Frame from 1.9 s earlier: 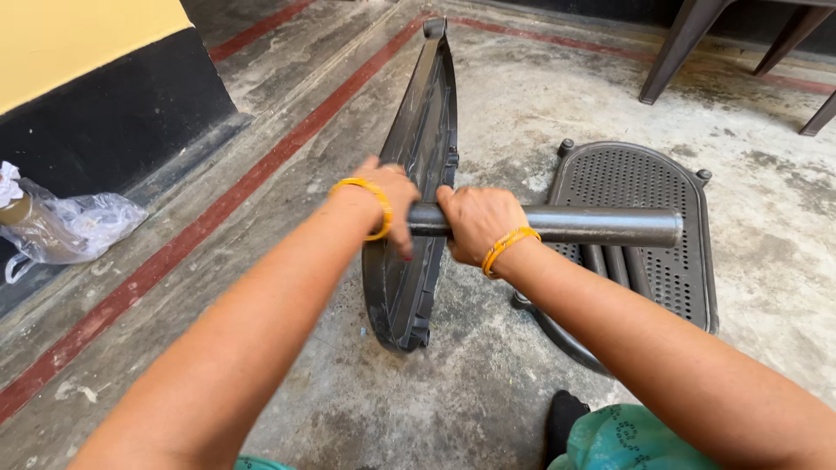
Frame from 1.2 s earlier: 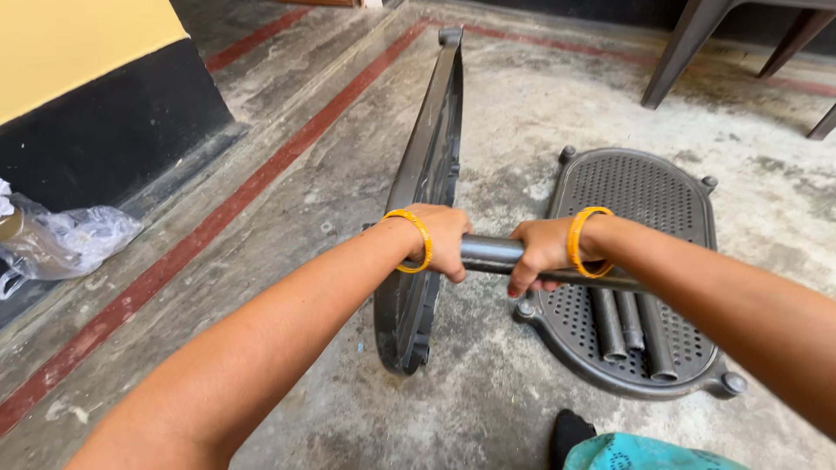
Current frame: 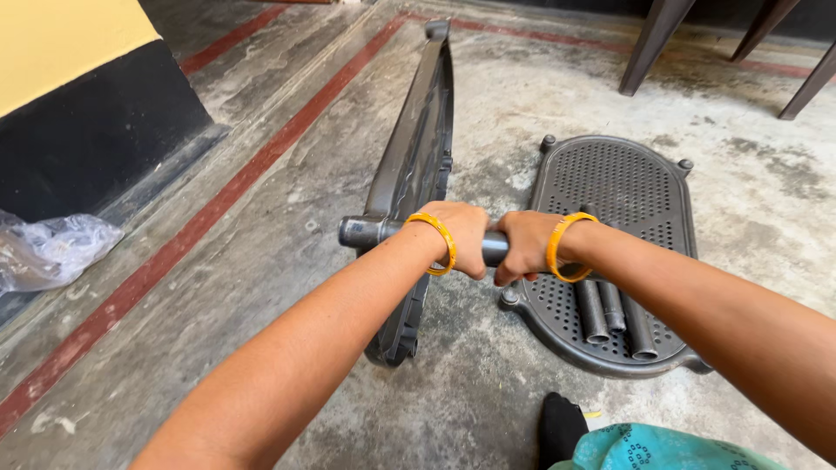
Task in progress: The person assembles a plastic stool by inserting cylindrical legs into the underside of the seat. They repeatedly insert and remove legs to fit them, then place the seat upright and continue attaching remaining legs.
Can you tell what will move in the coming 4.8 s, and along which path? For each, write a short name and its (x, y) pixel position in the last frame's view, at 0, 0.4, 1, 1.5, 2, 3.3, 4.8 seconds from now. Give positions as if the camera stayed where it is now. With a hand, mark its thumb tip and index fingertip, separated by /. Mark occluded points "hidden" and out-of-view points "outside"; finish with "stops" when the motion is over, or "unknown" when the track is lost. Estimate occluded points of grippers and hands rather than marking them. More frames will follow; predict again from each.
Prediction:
ribbed grey oval plastic seat: (413, 183) (412, 185) (424, 187) (418, 178) (413, 178) (412, 195) (383, 188)
grey cylindrical plastic leg: (529, 251) (535, 257) (545, 254) (538, 256) (532, 259) (534, 261) (539, 221)
left hand: (472, 274)/(472, 247) (491, 235)/(491, 235) (474, 282)/(470, 252) (483, 232)/(484, 234) (484, 256)/(477, 235) (388, 269)/(374, 218) (415, 275)/(412, 223)
right hand: (502, 281)/(502, 262) (513, 273)/(515, 244) (515, 291)/(522, 282) (524, 270)/(526, 244) (489, 281)/(498, 284) (486, 267)/(485, 247) (463, 270)/(468, 257)

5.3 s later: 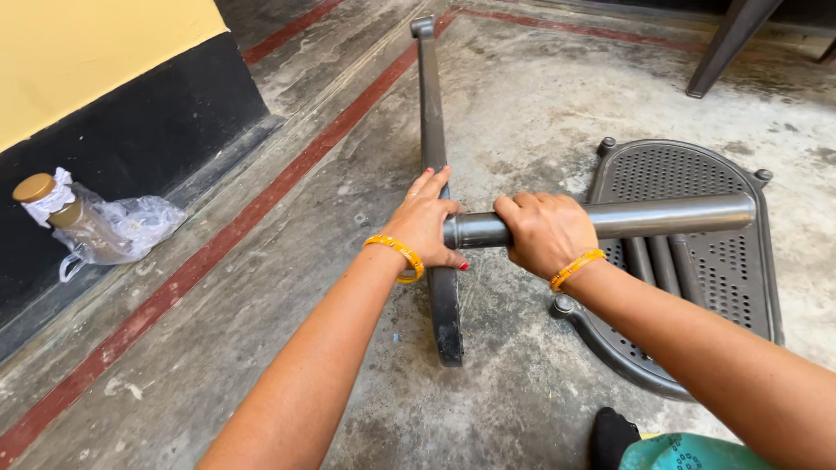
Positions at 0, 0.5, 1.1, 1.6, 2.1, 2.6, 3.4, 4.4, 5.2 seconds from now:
right hand: (512, 229)/(507, 212) (501, 261)/(492, 247) (495, 229)/(488, 211) (511, 256)/(514, 240) (511, 231)/(511, 211) (508, 263)/(506, 249) (511, 252)/(504, 217) (507, 255)/(500, 228) (503, 236)/(496, 215)

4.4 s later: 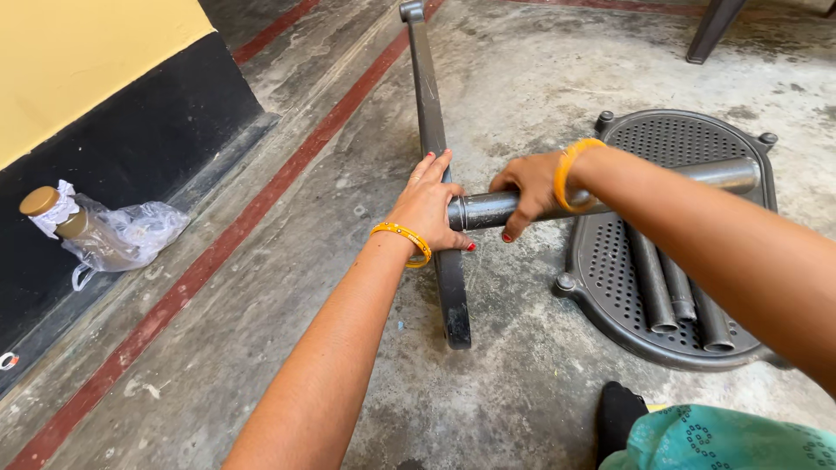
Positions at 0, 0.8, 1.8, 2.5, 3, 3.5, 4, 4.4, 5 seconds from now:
right hand: (511, 239)/(503, 212) (505, 220)/(498, 198) (509, 206)/(502, 190) (502, 239)/(490, 211) (499, 226)/(491, 199) (502, 234)/(494, 207) (503, 220)/(496, 194) (499, 202)/(490, 186) (522, 233)/(503, 205)

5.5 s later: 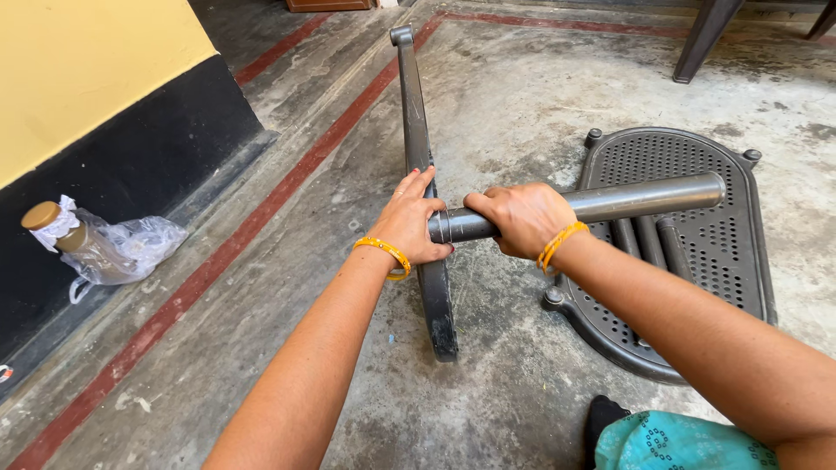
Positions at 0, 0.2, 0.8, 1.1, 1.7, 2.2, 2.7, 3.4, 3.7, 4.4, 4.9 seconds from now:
ribbed grey oval plastic seat: (421, 180) (423, 181) (426, 184) (424, 184) (428, 183) (423, 185) (422, 188) (433, 180) (440, 192) (449, 194) (429, 186)
grey cylindrical plastic leg: (584, 208) (586, 206) (586, 210) (584, 210) (589, 213) (592, 204) (577, 213) (600, 225) (624, 257) (635, 284) (592, 284)
left hand: (446, 253)/(445, 213) (447, 254)/(443, 214) (444, 255)/(440, 219) (448, 256)/(443, 218) (444, 253)/(443, 219) (442, 256)/(437, 220) (432, 256)/(427, 222) (454, 248)/(446, 228) (432, 250)/(425, 230) (444, 250)/(438, 232) (439, 247)/(432, 230)
right hand: (497, 227)/(478, 210) (490, 219)/(477, 205) (506, 239)/(475, 215) (498, 224)/(480, 210) (511, 249)/(484, 226) (495, 222)/(477, 208) (496, 229)/(470, 210) (556, 236)/(557, 197) (613, 288)/(592, 279) (641, 302)/(635, 301) (583, 306)/(556, 309)

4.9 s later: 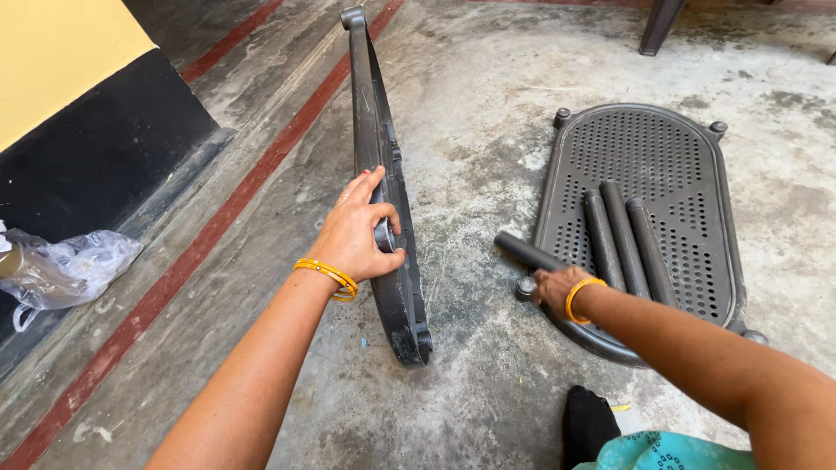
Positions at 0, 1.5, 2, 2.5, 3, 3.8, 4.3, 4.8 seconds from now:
ribbed grey oval plastic seat: (385, 189) (470, 189) (460, 192) (413, 205) (409, 228) stops
grey cylindrical plastic leg: (568, 275) hidden hidden (563, 247) stops
left hand: (400, 255)/(391, 237) (474, 267)/(448, 248) (424, 318)/(446, 325) (379, 319)/(398, 335) (367, 318)/(361, 343) (382, 325)/(368, 354) (433, 284)/(411, 290) (490, 225)/(509, 228)
right hand: (560, 299)/(533, 303) (529, 263)/(537, 245) (500, 264)/(502, 245) (478, 259)/(477, 251) (477, 294)/(476, 299) (476, 310)/(477, 317) (455, 278)/(459, 267) (520, 254)/(513, 223)

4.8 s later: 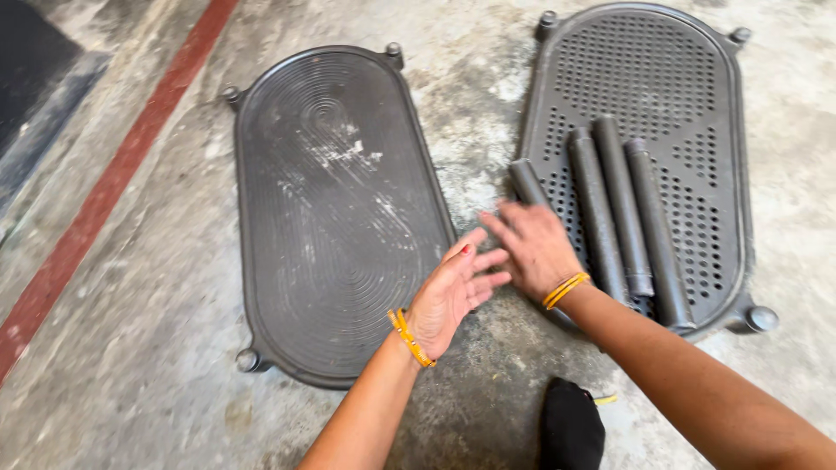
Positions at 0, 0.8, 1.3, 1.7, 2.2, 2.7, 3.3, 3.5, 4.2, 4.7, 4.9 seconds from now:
ribbed grey oval plastic seat: (340, 213) (340, 213) (340, 213) (340, 213) (340, 213) (340, 213) (340, 213) (351, 216) (333, 221) (353, 184) (363, 166)
grey cylindrical plastic leg: (555, 242) (555, 242) (544, 274) (523, 255) (487, 230) (490, 230) (493, 222) (492, 221) (506, 224) (527, 220) hidden
left hand: (461, 247)/(487, 236) (534, 311)/(521, 298) (566, 312)/(519, 282) (541, 290)/(508, 269) (512, 281)/(484, 237) (503, 275)/(473, 239) (481, 324)/(477, 272) (476, 315)/(482, 271) (450, 335)/(474, 299) (477, 277)/(488, 238) (496, 226)/(511, 188)
right hand: (501, 261)/(490, 220) (614, 280)/(640, 250) (608, 277)/(637, 250) (566, 265)/(578, 233) (526, 278)/(531, 249) (545, 278)/(551, 253) (494, 303)/(506, 248) (504, 298)/(514, 249) (528, 288)/(541, 252) (469, 303)/(468, 264) (479, 256)/(485, 223)

